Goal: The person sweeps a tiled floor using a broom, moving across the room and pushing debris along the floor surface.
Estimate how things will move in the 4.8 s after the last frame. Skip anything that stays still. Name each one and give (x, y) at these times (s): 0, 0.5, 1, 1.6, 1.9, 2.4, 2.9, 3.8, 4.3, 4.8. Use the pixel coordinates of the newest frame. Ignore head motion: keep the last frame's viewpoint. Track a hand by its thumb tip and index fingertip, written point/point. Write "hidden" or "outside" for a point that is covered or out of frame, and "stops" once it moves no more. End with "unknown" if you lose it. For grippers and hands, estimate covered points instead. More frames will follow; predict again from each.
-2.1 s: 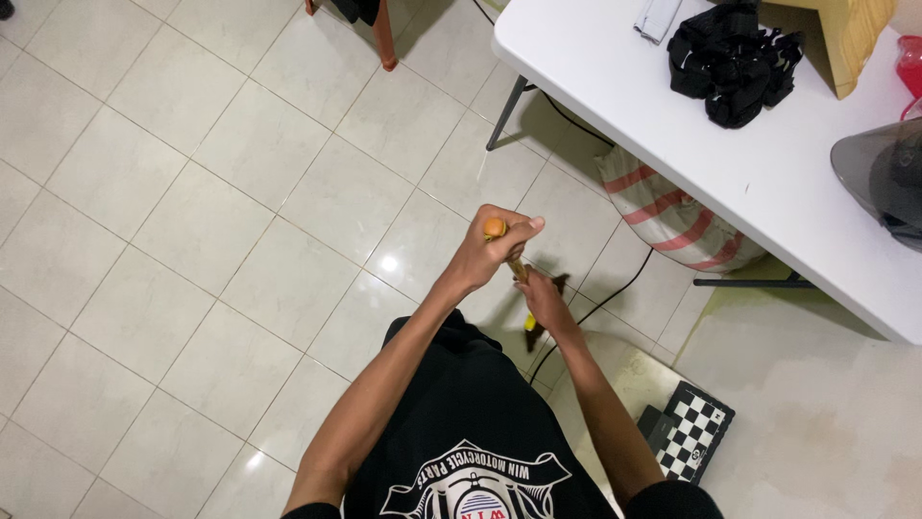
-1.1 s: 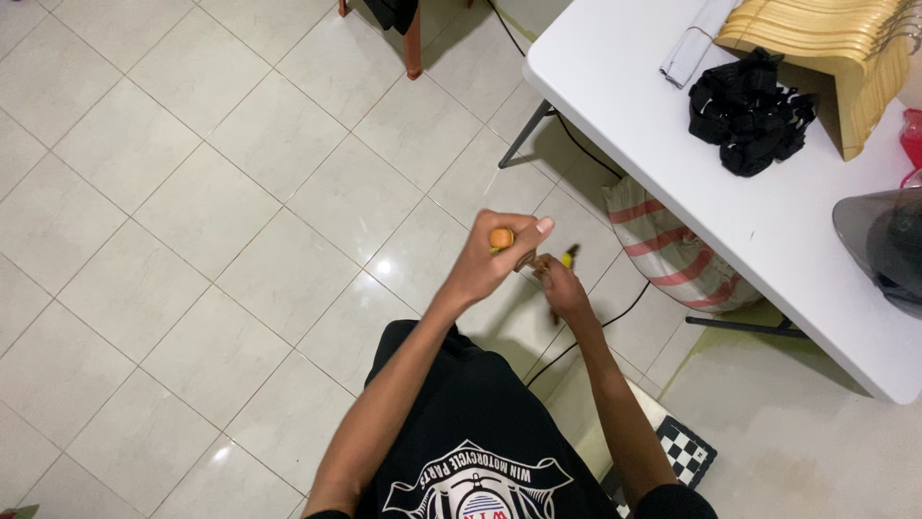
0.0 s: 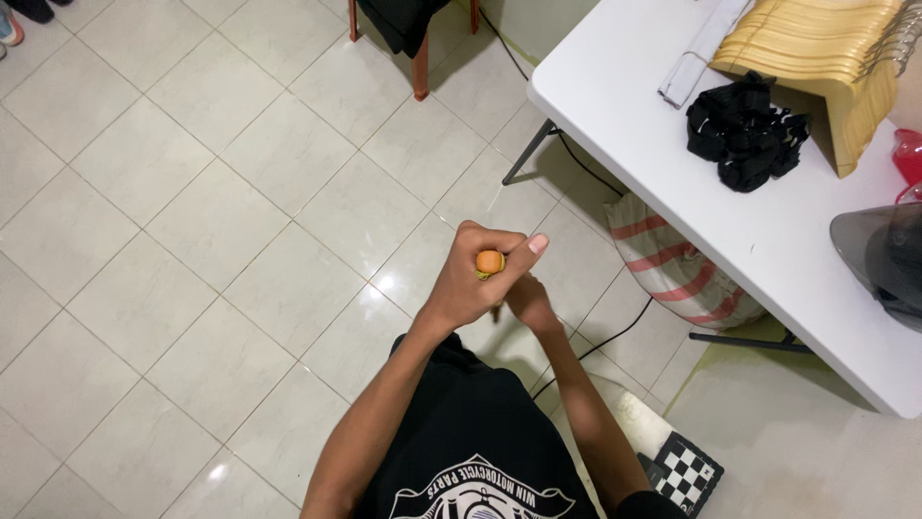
yellow broom with patterned handle: (493, 270) (518, 298) (505, 246) (518, 216) (541, 221) (559, 217) (531, 222) (531, 240) (499, 247) (513, 247)
left hand: (540, 241)/(494, 284) (537, 244)/(508, 284) (551, 219)/(508, 257) (493, 203)/(480, 239) (513, 226)/(515, 252) (528, 236)/(536, 262) (515, 222)/(522, 254) (508, 261)/(514, 290) (490, 254)/(497, 287) (495, 238)/(495, 276)
right hand: (499, 280)/(502, 281) (514, 310)/(516, 307) (480, 258)/(480, 252) (526, 228)/(523, 221) (548, 228)/(546, 219) (567, 220)/(564, 212) (530, 230)/(526, 223) (532, 240)/(530, 237) (497, 254)/(486, 243) (513, 258)/(509, 252)

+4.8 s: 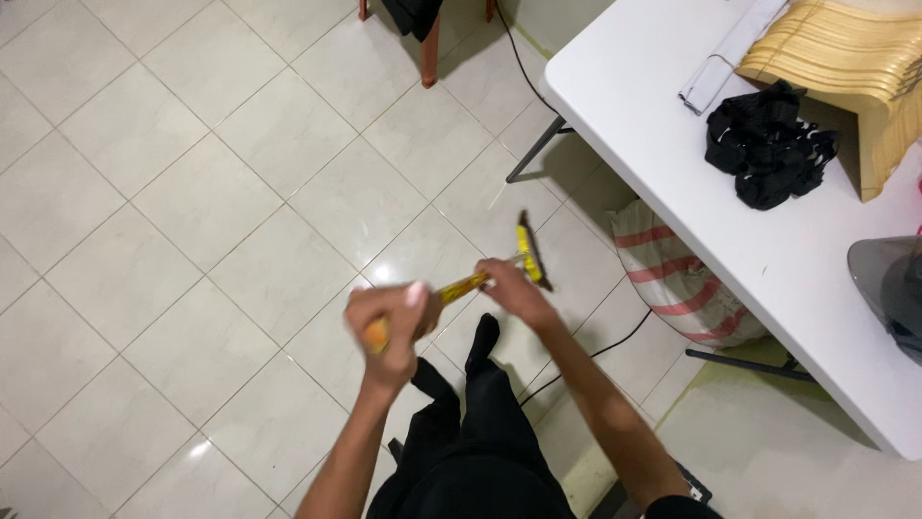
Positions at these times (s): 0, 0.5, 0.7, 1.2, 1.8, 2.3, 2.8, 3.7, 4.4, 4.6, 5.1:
yellow broom with patterned handle: (468, 285) (563, 288) (563, 281) (554, 234) (502, 194) (545, 228) (542, 163) (504, 159) (432, 111) (424, 92) (432, 150)
left hand: (415, 289)/(417, 333) (572, 231)/(538, 274) (584, 223)/(546, 259) (560, 185)/(524, 227) (553, 135)/(511, 195) (564, 131)/(524, 182) (585, 105)/(536, 151) (509, 44)/(472, 95) outside/(423, 69) outside/(410, 50) outside/(401, 37)
right hand: (480, 291)/(478, 283) (562, 296)/(558, 283) (566, 291)/(561, 276) (551, 250)/(540, 245) (493, 227)/(493, 219) (538, 251)/(539, 239) (492, 202)/(487, 192) (510, 183)/(510, 181) (451, 160)/(456, 163) (428, 169)/(428, 166) (450, 163)/(450, 163)

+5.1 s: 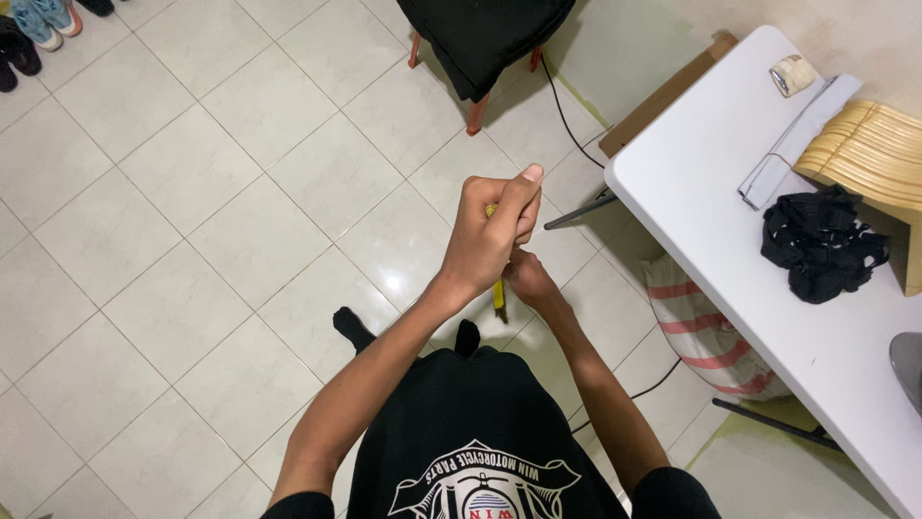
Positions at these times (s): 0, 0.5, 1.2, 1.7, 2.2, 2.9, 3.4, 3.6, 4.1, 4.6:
yellow broom with patterned handle: (498, 285) (507, 217) (427, 258) (406, 242) (390, 159) (411, 239) (359, 235) (381, 226) (371, 245) (393, 210)
left hand: (528, 173)/(502, 238) (538, 182)/(509, 243) (432, 147)/(389, 196) (407, 137)/(368, 173) (358, 98)/(314, 150) (403, 139)/(367, 175) (359, 105)/(328, 157) (355, 114)/(324, 166) (367, 122)/(336, 167) (346, 134)/(312, 187)
right hand: (497, 264)/(496, 262) (473, 253)/(473, 239) (449, 256)/(452, 247) (434, 231)/(435, 230) (387, 208)/(390, 197) (435, 235)/(435, 233) (399, 222)/(397, 223) (410, 226)/(409, 227) (397, 235)/(396, 227) (399, 214)/(401, 211)

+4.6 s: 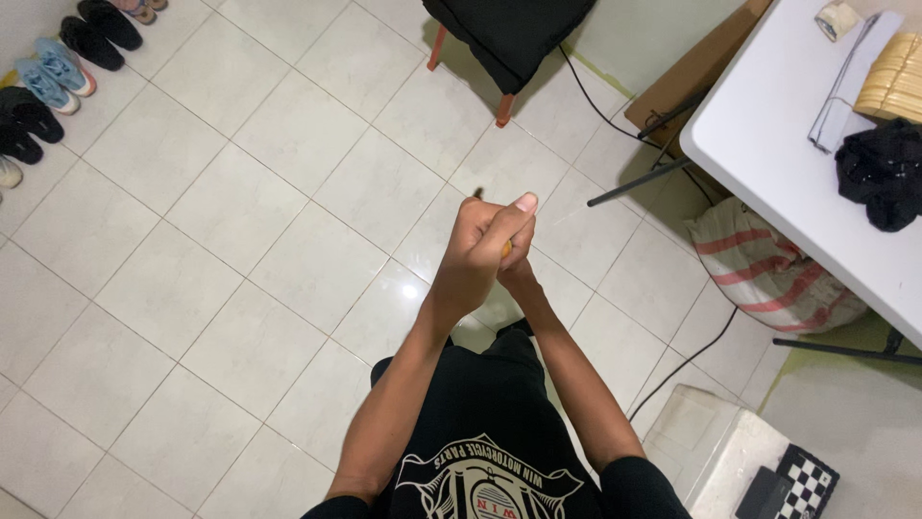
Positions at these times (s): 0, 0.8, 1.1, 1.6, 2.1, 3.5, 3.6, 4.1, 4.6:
yellow broom with patterned handle: (506, 249) (482, 255) (477, 253) (493, 245) (570, 173) (592, 135) (584, 167) (600, 127) (605, 115)
left hand: (522, 202)/(487, 262) (480, 201)/(466, 260) (418, 222)/(413, 282) (428, 256)/(428, 307) (546, 188)/(553, 224) (572, 152)/(601, 171) (557, 150)/(583, 171) (575, 140)/(599, 160) (610, 106)/(625, 133)
right hand: (481, 243)/(480, 240) (480, 251)/(478, 245) (491, 253)/(491, 239) (515, 239)/(512, 227) (568, 173)/(568, 161) (583, 149)/(576, 144) (589, 148)/(582, 142) (592, 127)/(588, 124) (594, 124)/(588, 122)

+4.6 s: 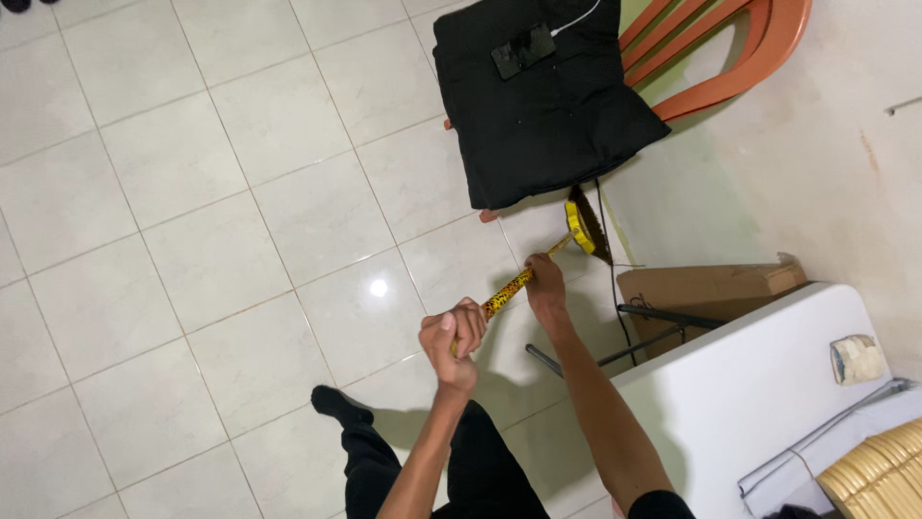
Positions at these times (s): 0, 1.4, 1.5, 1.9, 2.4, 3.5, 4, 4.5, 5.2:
yellow broom with patterned handle: (511, 288) (419, 369) (440, 343) (449, 333) (419, 364) hidden (273, 354) (261, 355) (260, 366)
left hand: (447, 319)/(458, 354) (285, 438)/(320, 462) (341, 389)/(361, 419) (382, 376)/(379, 411) (323, 499)/outside (24, 385)/(53, 415) (125, 367)/(121, 396) (183, 402)/(177, 400) (114, 360)/(106, 397)
right hand: (532, 271)/(528, 266) (448, 341)/(451, 335) (466, 323)/(467, 315) (461, 310)/(462, 303) (418, 355)/(422, 353) (286, 319)/(302, 318) (305, 343)/(318, 346) (305, 331)/(313, 328) (318, 349)/(328, 343)

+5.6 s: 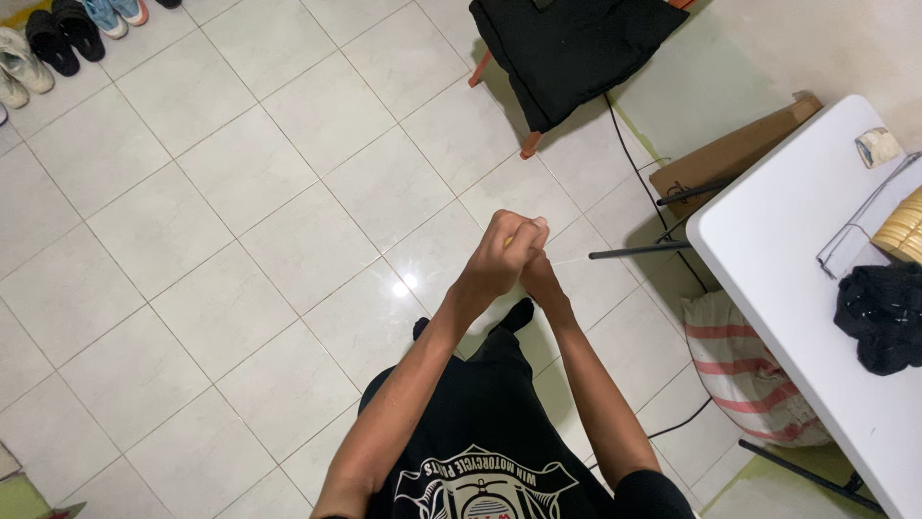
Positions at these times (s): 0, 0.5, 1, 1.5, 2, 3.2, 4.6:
yellow broom with patterned handle: (510, 241) (513, 229) (531, 231) (472, 283) (432, 212) (416, 224) (412, 218)
left hand: (544, 235)/(537, 239) (540, 223)/(555, 206) (579, 223)/(512, 250) (536, 199)/(487, 238) (529, 219)/(477, 252) (506, 223)/(477, 247) (421, 187)/(394, 221)
right hand: (511, 246)/(510, 250) (474, 247)/(474, 233) (513, 240)/(493, 221) (474, 251)/(475, 254) (470, 221)/(456, 209) (462, 217)/(450, 223) (424, 229)/(430, 227)

